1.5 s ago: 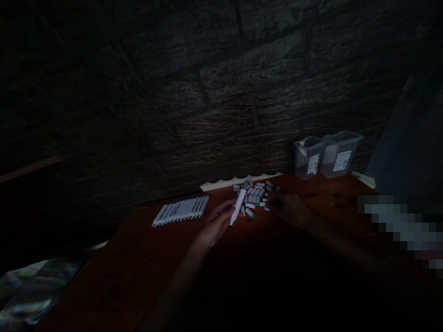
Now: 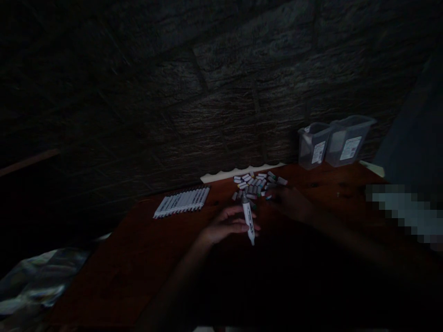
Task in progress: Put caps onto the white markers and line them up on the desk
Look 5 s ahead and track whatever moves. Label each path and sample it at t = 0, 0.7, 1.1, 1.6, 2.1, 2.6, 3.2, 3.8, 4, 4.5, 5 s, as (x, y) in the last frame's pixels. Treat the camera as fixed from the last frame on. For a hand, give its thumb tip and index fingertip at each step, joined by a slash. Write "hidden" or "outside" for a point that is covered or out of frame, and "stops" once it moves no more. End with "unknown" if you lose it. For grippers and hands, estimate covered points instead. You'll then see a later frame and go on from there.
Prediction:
white marker: (248, 222) (246, 212) (239, 206) (234, 207) (235, 207) (234, 208) (236, 208) (247, 223) (248, 224) (250, 225) (251, 226)
left hand: (248, 230)/(253, 217) (245, 215)/(250, 207) (239, 208)/(244, 200) (237, 207)/(236, 204) (237, 206)/(236, 203) (237, 206)/(237, 202) (240, 207)/(240, 201) (253, 221)/(260, 217) (251, 215)/(260, 216) (248, 212)/(260, 216) (252, 216)/(260, 218)

